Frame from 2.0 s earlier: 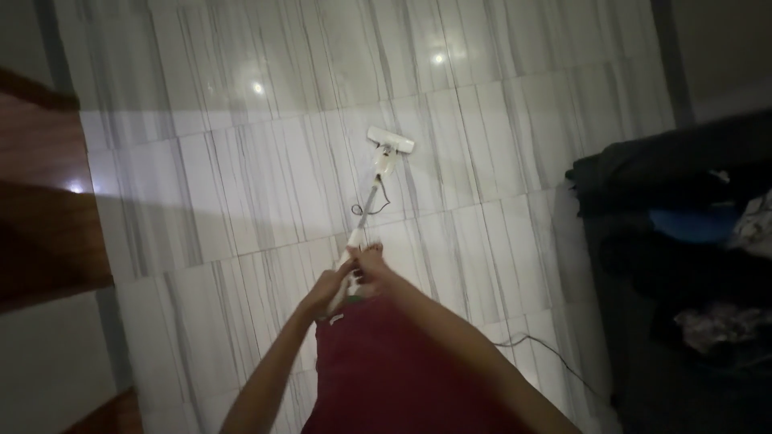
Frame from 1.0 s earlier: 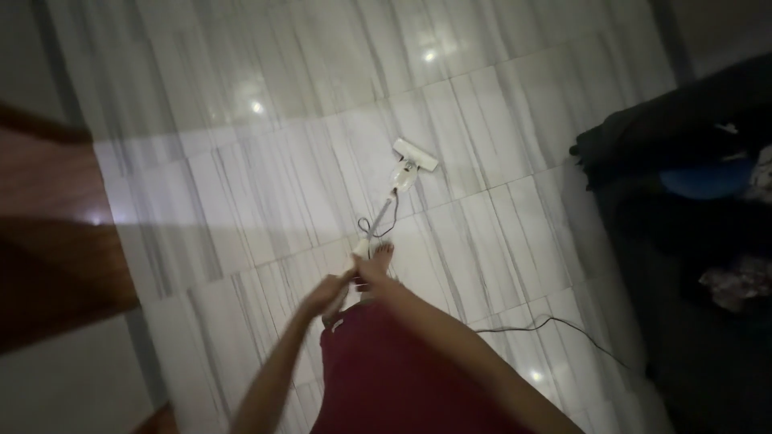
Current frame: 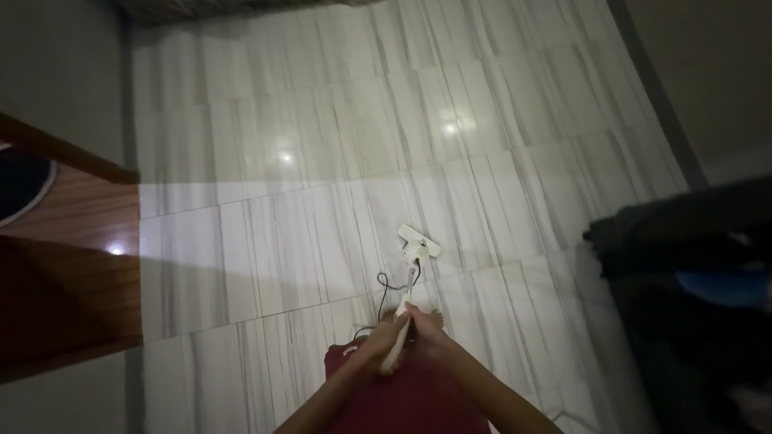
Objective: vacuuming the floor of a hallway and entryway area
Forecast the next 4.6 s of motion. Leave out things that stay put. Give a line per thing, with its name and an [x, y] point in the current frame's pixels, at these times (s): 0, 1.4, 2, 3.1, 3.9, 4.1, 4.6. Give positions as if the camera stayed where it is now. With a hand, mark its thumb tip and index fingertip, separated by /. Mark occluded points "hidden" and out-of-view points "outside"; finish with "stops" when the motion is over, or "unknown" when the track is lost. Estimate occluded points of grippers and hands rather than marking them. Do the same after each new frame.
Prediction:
white corded stick vacuum cleaner: [415, 257] [462, 236] [450, 278] [491, 198] [460, 251] [475, 244] [505, 217]
left hand: [404, 308]/[409, 319] [449, 309]/[460, 333] [420, 354]/[419, 390] [464, 255]/[466, 279] [397, 288]/[392, 321] [414, 279]/[406, 307] [487, 273]/[487, 295]
right hand: [408, 301]/[395, 312] [445, 298]/[448, 310] [416, 342]/[420, 356] [461, 251]/[456, 263] [394, 287]/[386, 300] [413, 275]/[407, 288] [484, 265]/[476, 274]

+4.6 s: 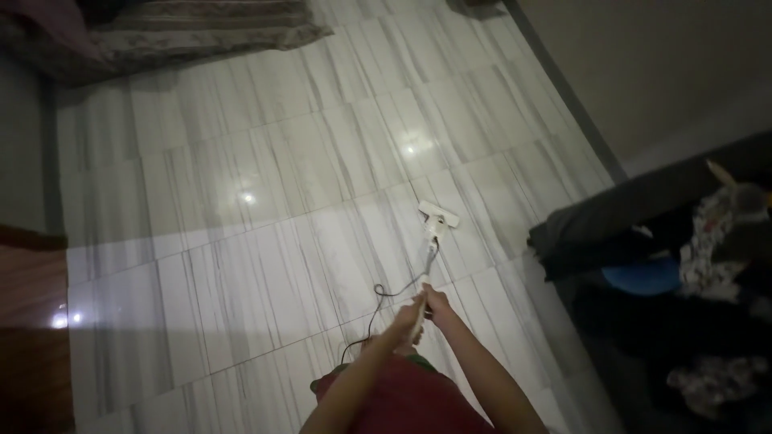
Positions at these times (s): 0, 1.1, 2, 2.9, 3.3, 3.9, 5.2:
white corded stick vacuum cleaner: [434, 233] [394, 277] [449, 246] [448, 250] [502, 225] [535, 216] [564, 193]
left hand: [420, 291]/[426, 314] [318, 319]/[317, 350] [400, 295]/[405, 321] [376, 274]/[355, 302] [446, 253]/[439, 275] [500, 266]/[493, 292] [548, 257]/[552, 271]
right hand: [421, 283]/[416, 293] [326, 319]/[320, 331] [403, 293]/[396, 302] [377, 280]/[364, 287] [443, 257]/[432, 264] [501, 265]/[489, 275] [552, 252]/[541, 261]

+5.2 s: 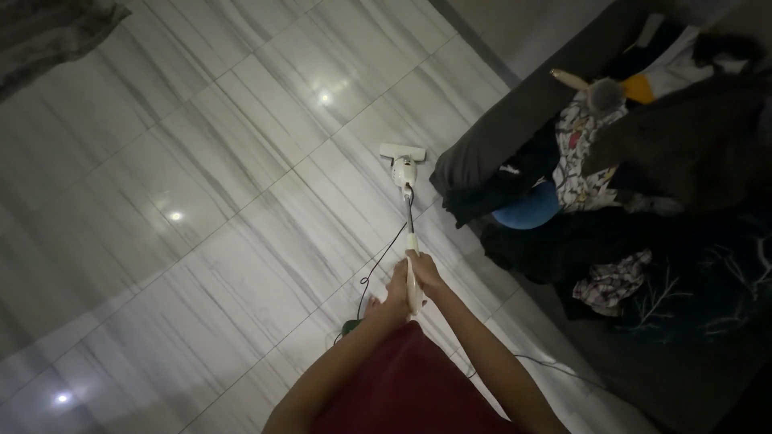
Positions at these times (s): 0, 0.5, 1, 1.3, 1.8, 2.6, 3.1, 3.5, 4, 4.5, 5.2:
white corded stick vacuum cleaner: [404, 177] [422, 180] [433, 185] [419, 151] [404, 122] [468, 200] [430, 180] [374, 150] [395, 168] [450, 205] [416, 195]
left hand: [401, 260]/[415, 267] [476, 257]/[481, 263] [523, 255]/[528, 269] [500, 203]/[506, 217] [452, 168]/[462, 182] [584, 227]/[592, 243] [531, 193]/[546, 200] [433, 182]/[448, 180] [469, 195]/[481, 197] [565, 203]/[581, 215] [514, 172]/[533, 169]
right hand: [407, 250]/[404, 259] [466, 262]/[473, 245] [519, 256]/[512, 239] [500, 209]/[490, 193] [455, 171]/[451, 158] [588, 229]/[569, 218] [543, 203]/[523, 190] [439, 185]/[429, 170] [477, 201]/[463, 187] [568, 209]/[548, 202] [526, 176]/[507, 171]

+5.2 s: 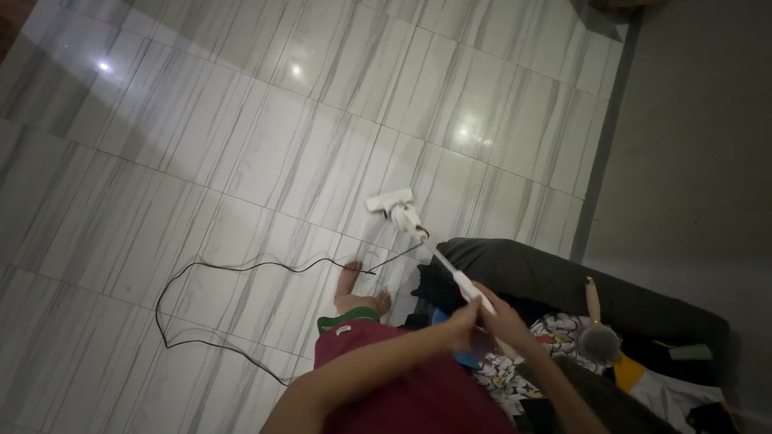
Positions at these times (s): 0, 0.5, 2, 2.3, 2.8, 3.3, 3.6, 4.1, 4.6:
white corded stick vacuum cleaner: [407, 221] [387, 163] [356, 268] [349, 302] [327, 364] [308, 390] [325, 373] [324, 385] outside
left hand: [478, 297]/[493, 315] [418, 219]/[438, 239] [381, 373]/[397, 386] [376, 420]/outside outside outside outside outside outside
right hand: [479, 304]/[474, 286] [419, 226]/[421, 212] [374, 383]/[381, 361] [363, 433]/[372, 409] outside outside outside outside outside

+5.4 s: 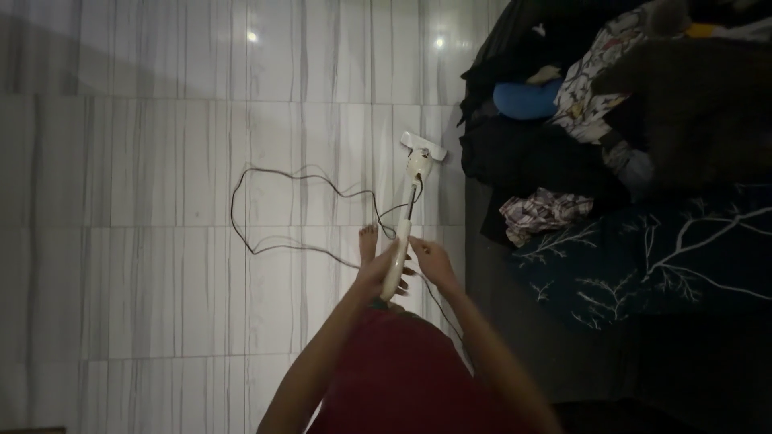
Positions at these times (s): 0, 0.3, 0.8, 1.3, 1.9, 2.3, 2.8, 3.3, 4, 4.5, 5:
white corded stick vacuum cleaner: [417, 169] [424, 158] [377, 233] [391, 217] [402, 198] [350, 220] [360, 211] [429, 195] [369, 226] [410, 208] [431, 211]
left hand: [396, 239]/[406, 253] [402, 230]/[409, 252] [311, 315]/[324, 330] [319, 276]/[325, 300] [360, 263]/[360, 283] [279, 266]/[285, 287] [285, 239]/[277, 264] [364, 243]/[357, 268] [292, 275]/[290, 302] [347, 253]/[346, 279] [391, 273]/[398, 295]
right hand: [409, 243]/[411, 235] [405, 222]/[402, 226] [319, 305]/[315, 316] [329, 266]/[324, 273] [371, 250]/[366, 254] [293, 264]/[283, 269] [298, 238]/[292, 243] [373, 237]/[366, 245] [300, 270]/[296, 274] [354, 248]/[346, 256] [400, 267]/[392, 277]

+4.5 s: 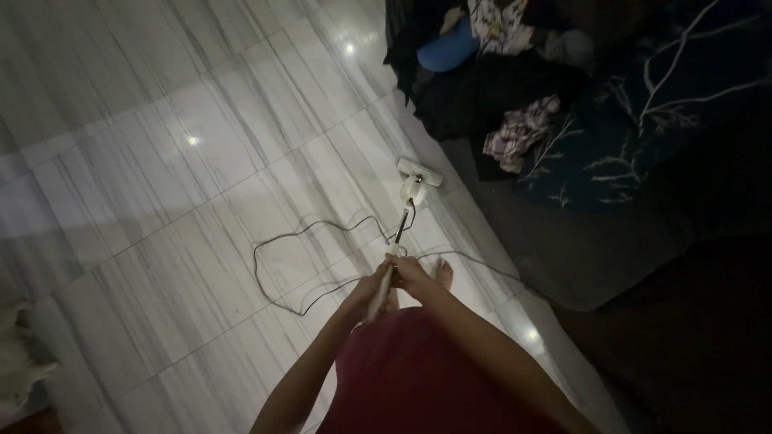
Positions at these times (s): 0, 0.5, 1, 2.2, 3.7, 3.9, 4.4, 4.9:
white corded stick vacuum cleaner: [413, 193] [432, 185] [444, 225] [465, 221] [417, 89] [422, 104] [468, 199] [500, 248]
left hand: [385, 259]/[396, 282] [430, 255]/[447, 270] [461, 302]/[477, 322] [509, 276]/[532, 300] [462, 142]/[486, 160] [469, 164]/[493, 178] [532, 260]/[560, 274] [606, 286]/[606, 292]
right hand: [387, 254]/[384, 265] [434, 247]/[433, 259] [456, 297]/[452, 311] [504, 271]/[500, 287] [456, 142]/[457, 158] [462, 160]/[464, 174] [521, 248]/[524, 265] [601, 287]/[596, 293]

